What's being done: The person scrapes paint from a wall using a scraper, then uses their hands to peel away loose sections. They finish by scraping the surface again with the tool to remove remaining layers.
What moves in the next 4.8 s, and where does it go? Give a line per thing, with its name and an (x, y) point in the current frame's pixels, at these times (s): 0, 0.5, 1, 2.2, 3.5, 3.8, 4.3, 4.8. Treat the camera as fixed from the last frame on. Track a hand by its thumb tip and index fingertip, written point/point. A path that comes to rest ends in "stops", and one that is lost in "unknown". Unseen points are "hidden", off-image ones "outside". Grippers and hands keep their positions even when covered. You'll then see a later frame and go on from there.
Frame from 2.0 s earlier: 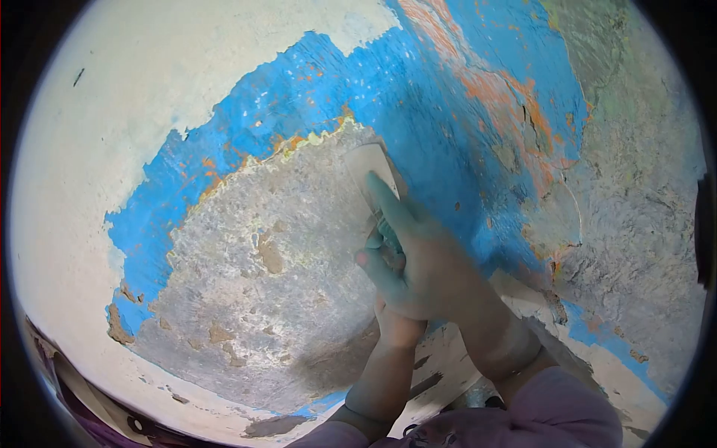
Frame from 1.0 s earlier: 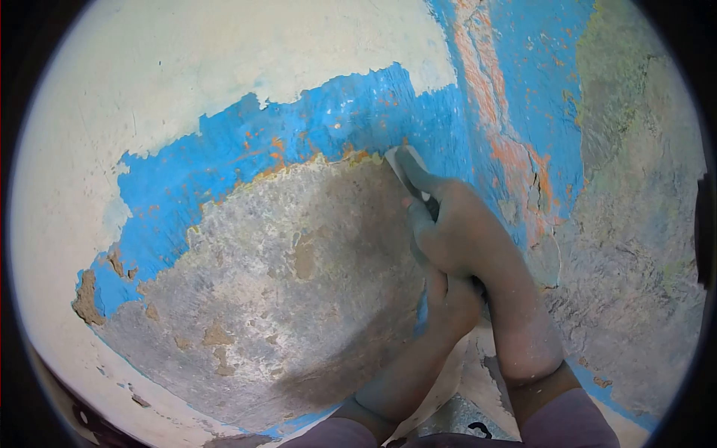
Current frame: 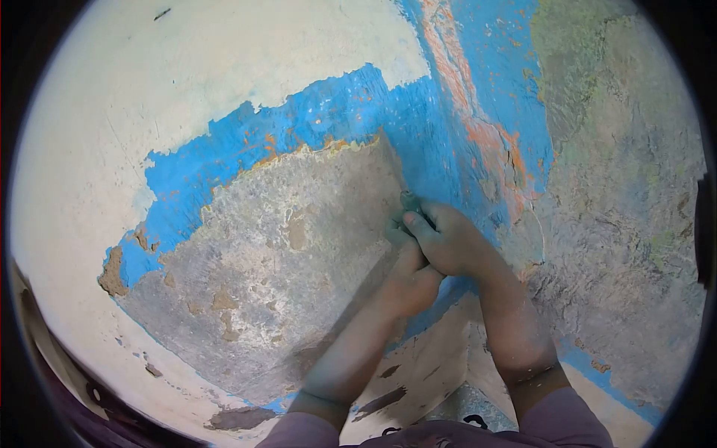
metal scraper with green handle: (408, 197) (416, 185) (414, 190) (414, 183) (412, 186) (410, 171) (415, 186) (420, 190)
left hand: (440, 248)/(429, 218) (341, 205)/(344, 135) (350, 192)/(353, 124) (380, 179)/(387, 144) (395, 183)/(403, 155) (399, 166)/(405, 138) (405, 179)/(413, 153) (408, 183)/(416, 155)
right hand: (409, 214)/(410, 196) (432, 215)/(426, 179) (425, 201)/(423, 170) (426, 220)/(419, 169) (423, 231)/(423, 180) (431, 217)/(427, 170) (430, 226)/(425, 185) (431, 227)/(426, 185)

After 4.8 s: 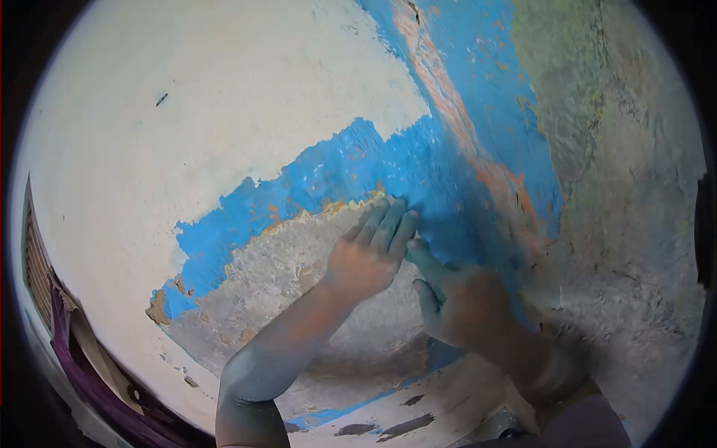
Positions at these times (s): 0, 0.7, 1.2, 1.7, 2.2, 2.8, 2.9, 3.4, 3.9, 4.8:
metal scraper with green handle: (412, 249) (407, 248) (412, 266) (406, 252) (405, 242) (400, 247) stops
left hand: (405, 239)/(409, 212) (405, 244)/(409, 215) (392, 259)/(402, 233) (392, 224)/(425, 214) (396, 205)/(411, 204) (399, 221)/(392, 212) (401, 221)/(393, 211) (400, 221)/(395, 210) (397, 223)/(389, 214) (401, 229)/(391, 218)
right hand: (419, 288)/(416, 246) (421, 292)/(415, 247) (431, 307)/(430, 261) (423, 271)/(407, 262) (416, 286)/(427, 246) (414, 286)/(415, 267) (412, 286)/(416, 269) (411, 285)/(416, 277) (404, 285)/(407, 268) (406, 287)/(409, 273)

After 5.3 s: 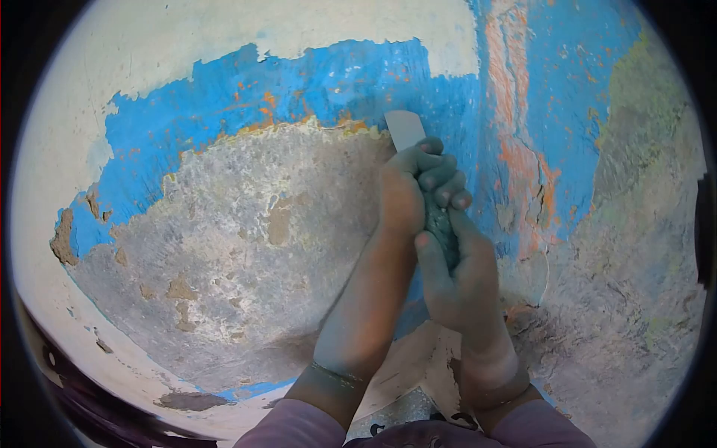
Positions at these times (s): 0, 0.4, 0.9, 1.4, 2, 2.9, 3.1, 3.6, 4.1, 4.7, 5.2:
metal scraper with green handle: (427, 186) (428, 185) (432, 192) (434, 202) (445, 197) (446, 204) (440, 201) (440, 202) (444, 198) (445, 209) (440, 198)
left hand: (436, 159)/(428, 148) (433, 158)/(423, 152) (440, 169)/(429, 159) (441, 179)/(432, 169) (445, 172)/(438, 162) (444, 176)/(437, 167) (440, 175)/(433, 169) (442, 177)/(434, 169) (448, 175)/(439, 165) (447, 181)/(440, 172) (441, 176)/(432, 166)
right hand: (425, 237)/(433, 210) (434, 245)/(441, 212) (441, 246)/(444, 219) (439, 252)/(441, 228) (455, 246)/(457, 227) (455, 252)/(460, 223) (447, 255)/(453, 225) (448, 256)/(451, 231) (457, 255)/(460, 232) (451, 253)/(456, 223) (449, 251)/(455, 228)

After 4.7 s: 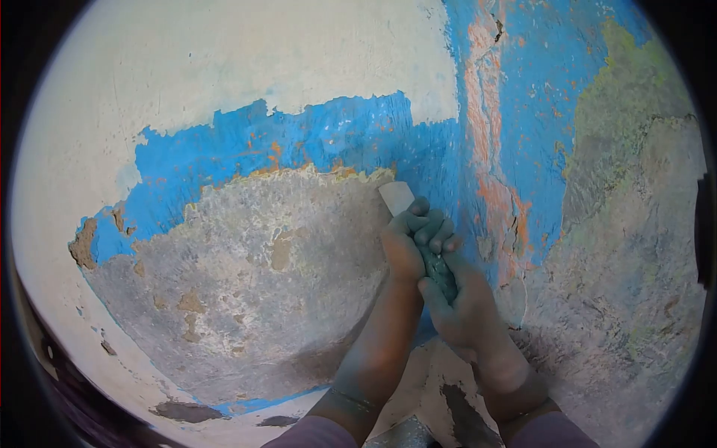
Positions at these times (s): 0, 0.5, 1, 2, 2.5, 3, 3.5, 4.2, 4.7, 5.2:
metal scraper with green handle: (421, 242) (418, 232) (413, 232) (432, 255) (395, 247) (403, 236) (394, 244) (394, 237) (411, 268) (365, 280)
left hand: (424, 217)/(418, 209) (418, 213)/(411, 205) (414, 209)/(408, 201) (425, 244)/(429, 228) (403, 227)/(409, 217) (404, 222)/(403, 198) (397, 226)/(400, 202) (397, 218)/(398, 199) (404, 244)/(405, 220) (377, 270)/(384, 270)
right hand: (426, 279)/(431, 254) (425, 277)/(432, 257) (421, 278)/(426, 253) (452, 301)/(441, 278) (404, 286)/(408, 259) (403, 283)/(412, 253) (392, 287)/(406, 255) (395, 284)/(408, 247) (424, 306)/(410, 276) (366, 337)/(395, 272)

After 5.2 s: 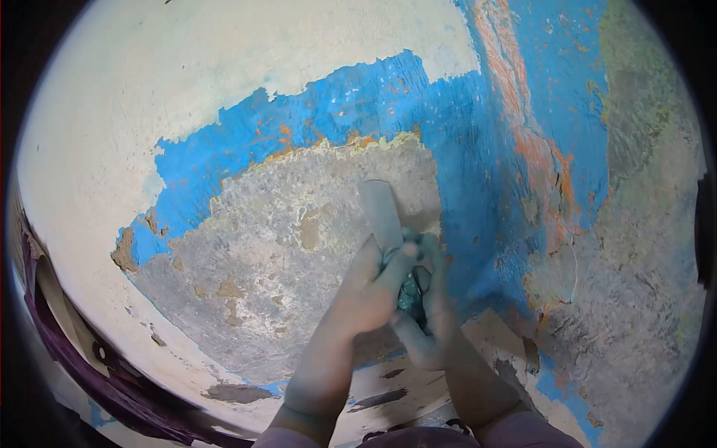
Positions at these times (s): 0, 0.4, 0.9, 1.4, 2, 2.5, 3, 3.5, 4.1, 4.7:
metal scraper with green handle: (395, 253) (347, 275) (307, 261) (347, 232) (357, 233) (360, 232) (365, 223) (365, 230) (366, 234) (362, 227)
left hand: (405, 242)/(416, 241) (348, 291)/(360, 288) (299, 302)/(297, 275) (343, 281)/(358, 286) (358, 280)/(375, 288) (355, 288)/(372, 291) (369, 277)/(389, 274) (373, 280)/(391, 290) (369, 291)/(389, 296) (354, 277)/(379, 290)
right hand: (398, 314)/(427, 243) (399, 322)/(369, 273) (302, 274)/(298, 260) (338, 252)/(330, 233) (356, 255)/(358, 235) (358, 256)/(359, 236) (369, 248)/(363, 224) (376, 260)/(366, 233) (372, 262)/(365, 237) (373, 266)/(361, 239)

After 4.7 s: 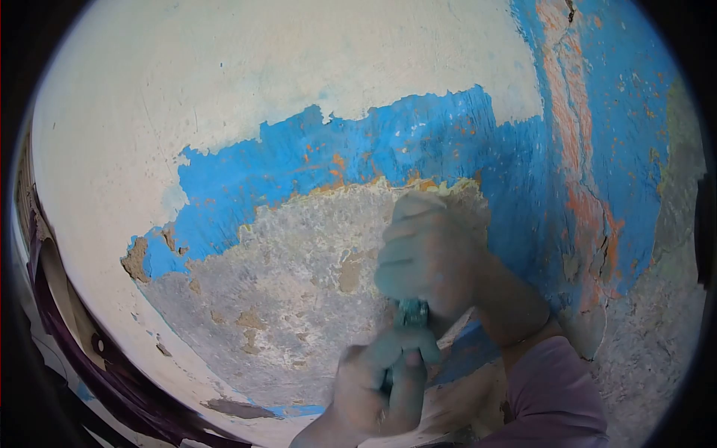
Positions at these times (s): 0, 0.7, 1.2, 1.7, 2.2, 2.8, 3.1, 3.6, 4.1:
metal scraper with green handle: (416, 286) (411, 294) (418, 293) (425, 297) (449, 267) (446, 304) (382, 330) (396, 318) (396, 315)
left hand: (406, 345)/(429, 357) (403, 352)/(426, 366) (421, 362)/(436, 362) (428, 361)/(441, 370) (435, 340)/(428, 324) (309, 270)/(301, 210) (302, 280)/(305, 223) (298, 272)/(317, 236) unknown
right hand: (418, 324)/(412, 296) (412, 321)/(404, 293) (415, 321)/(413, 289) (417, 317)/(422, 288) (476, 305)/(490, 268) (449, 332)/(460, 291) (383, 350)/(384, 315) (401, 332)/(392, 313) (396, 331)/(397, 305)

